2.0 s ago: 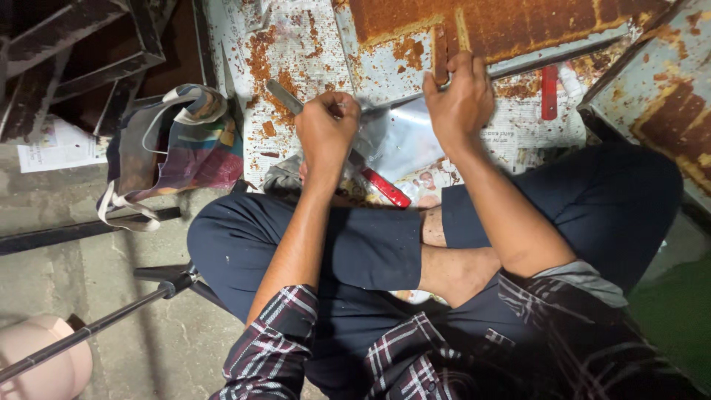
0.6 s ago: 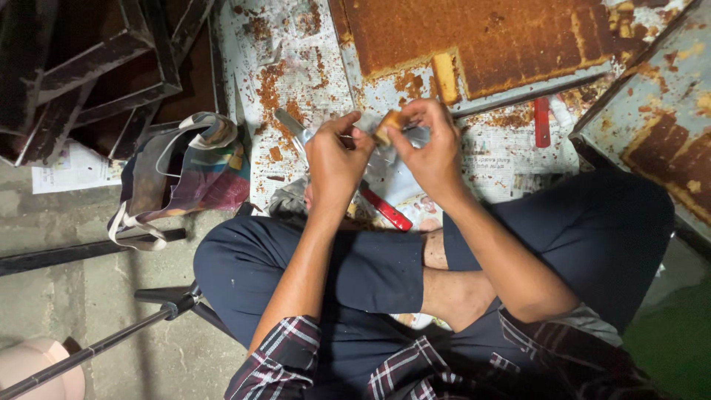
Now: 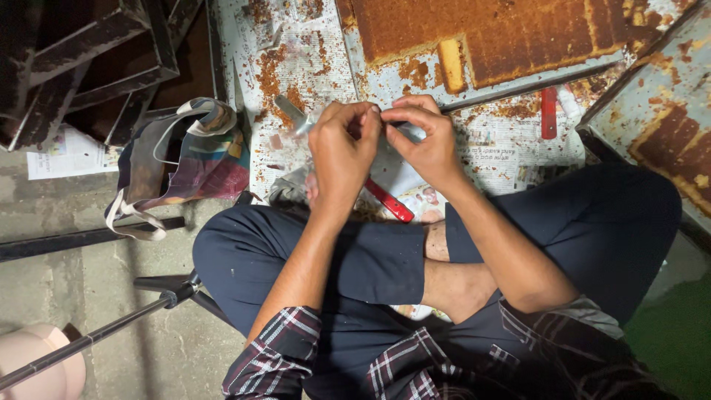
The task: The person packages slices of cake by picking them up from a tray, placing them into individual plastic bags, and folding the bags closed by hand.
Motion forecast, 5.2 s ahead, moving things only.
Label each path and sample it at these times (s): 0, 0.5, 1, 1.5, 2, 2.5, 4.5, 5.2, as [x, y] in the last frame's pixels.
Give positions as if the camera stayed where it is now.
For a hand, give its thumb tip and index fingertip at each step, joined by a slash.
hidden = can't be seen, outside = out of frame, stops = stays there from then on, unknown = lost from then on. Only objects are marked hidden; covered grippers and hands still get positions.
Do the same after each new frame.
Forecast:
yellow cake slice: hidden hidden hidden [389, 106] [397, 110] [411, 98] [528, 20] [418, 92]
clear plastic bag: [328, 124] [308, 111] [316, 117] [324, 71] [384, 103] [394, 99] [543, 26] [448, 80]
left hand: [373, 111]/[368, 106] [375, 114]/[371, 87] [378, 113]/[371, 85] [396, 124]/[383, 96] [351, 101]/[345, 98] [392, 126]/[383, 93] [404, 112]/[388, 94] [409, 117]/[413, 77]
right hand: [388, 132]/[385, 115] [384, 134]/[379, 112] [391, 135]/[366, 101] [408, 128]/[391, 71] [428, 123]/[419, 84] [416, 113]/[421, 101] outside/[529, 9] [508, 5]/[506, 32]

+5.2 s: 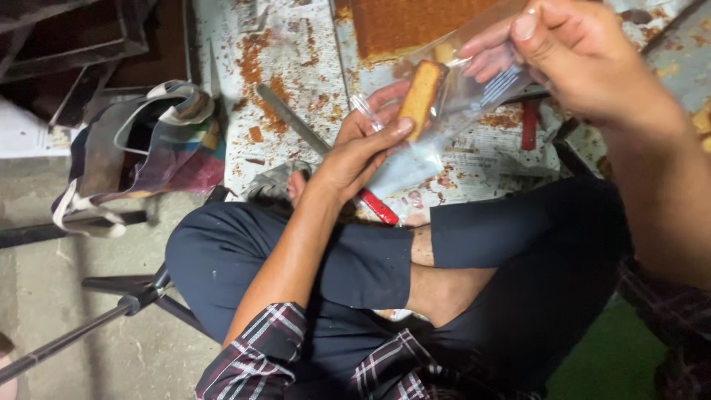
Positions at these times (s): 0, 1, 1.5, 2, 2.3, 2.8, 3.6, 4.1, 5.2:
yellow cake slice: [419, 100] [395, 151] outside hidden hidden hidden hidden hidden hidden
clear plastic bag: [450, 91] [420, 145] outside hidden hidden hidden hidden hidden hidden
left hand: [407, 124]/[409, 84] [408, 119]/[427, 89] [368, 115]/[369, 108] [376, 141]/[359, 125] [375, 162]/[362, 134] [378, 193]/[373, 150] [352, 152]/[350, 141] [365, 144]/[372, 140] [368, 135]/[367, 129]
right hand: [521, 24]/[514, 50] [469, 126]/[490, 135] outside unknown

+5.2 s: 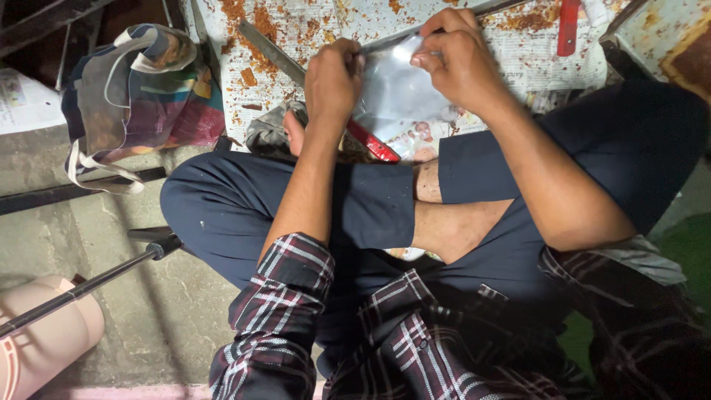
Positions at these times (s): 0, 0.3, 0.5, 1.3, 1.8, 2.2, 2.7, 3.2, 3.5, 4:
clear plastic bag: [394, 80] [405, 83] [408, 79] [343, 41] [300, 63] [340, 81] [363, 71] [363, 57] [372, 61] [394, 77]
left hand: [360, 57]/[360, 50] [404, 70]/[388, 57] [374, 71]/[374, 67] [307, 23]/[303, 25] [253, 24]/[262, 30] [300, 44]/[304, 53] [309, 47]/[309, 54] [316, 38]/[318, 42] [315, 47]/[304, 41] [376, 71]/[363, 57]
right hand: [421, 61]/[421, 55] [422, 61]/[411, 49] [435, 41]/[427, 31] [422, 73]/[425, 71] [448, 81]/[452, 60] [390, 154]/[367, 81] [421, 53]/[413, 54] [410, 76]/[403, 74] [419, 46]/[418, 58] [410, 58]/[407, 61]

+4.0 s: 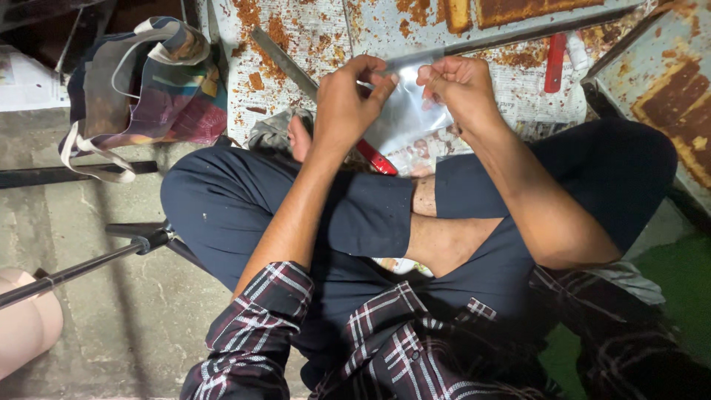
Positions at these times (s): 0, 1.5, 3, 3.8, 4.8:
clear plastic bag: [409, 89] [401, 104] [414, 106] [387, 124] [367, 69]
left hand: [395, 81]/[383, 67] [394, 80]/[381, 88] [383, 61]/[378, 78] [350, 67]/[337, 65] [375, 71]/[359, 55]
right hand: [423, 74]/[420, 77] [410, 102]/[410, 102] [445, 100]/[446, 97] [412, 87]/[413, 93] [394, 98]/[394, 86]

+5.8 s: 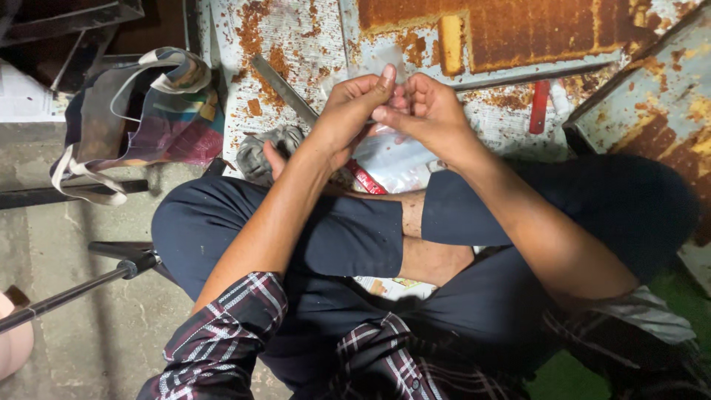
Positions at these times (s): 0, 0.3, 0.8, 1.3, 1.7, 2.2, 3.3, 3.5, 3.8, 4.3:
yellow cake slice: [451, 44] [451, 44] [451, 44] [453, 37] [397, 83] [389, 76] [378, 105] [373, 70] [370, 51] [359, 61]
clear plastic bag: [372, 78] [338, 81] [372, 103] [374, 93] [380, 109] [335, 98] [375, 92] [394, 43] [388, 64] [387, 61]
left hand: [389, 75]/[395, 97] [387, 105]/[376, 99] [358, 88]/[355, 81] [352, 78]/[352, 77] [364, 72]/[359, 79] [371, 73]/[372, 64] [359, 60]/[365, 52] [329, 35]/[332, 49] [353, 56]/[360, 39] [346, 46]/[364, 44]
right hand: [381, 116]/[394, 98] [390, 124]/[397, 89] [430, 59]/[440, 56] [457, 44]/[467, 25] [415, 82]/[408, 64] [390, 74]/[389, 63] [402, 98]/[394, 87] [424, 52]/[428, 51] [429, 62]/[444, 60] [425, 83]/[433, 85]

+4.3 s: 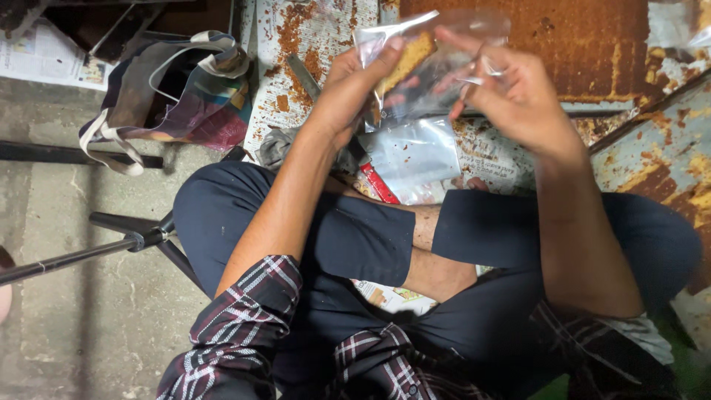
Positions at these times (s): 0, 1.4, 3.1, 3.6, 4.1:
yellow cake slice: [404, 63] [433, 78] hidden hidden hidden
left hand: [393, 47]/[409, 49] [382, 23]/[411, 24] [406, 82]/[397, 74] [395, 132]/[383, 117] [403, 153]/[378, 119]
right hand: [467, 92]/[474, 95] [481, 90]/[503, 97] unknown

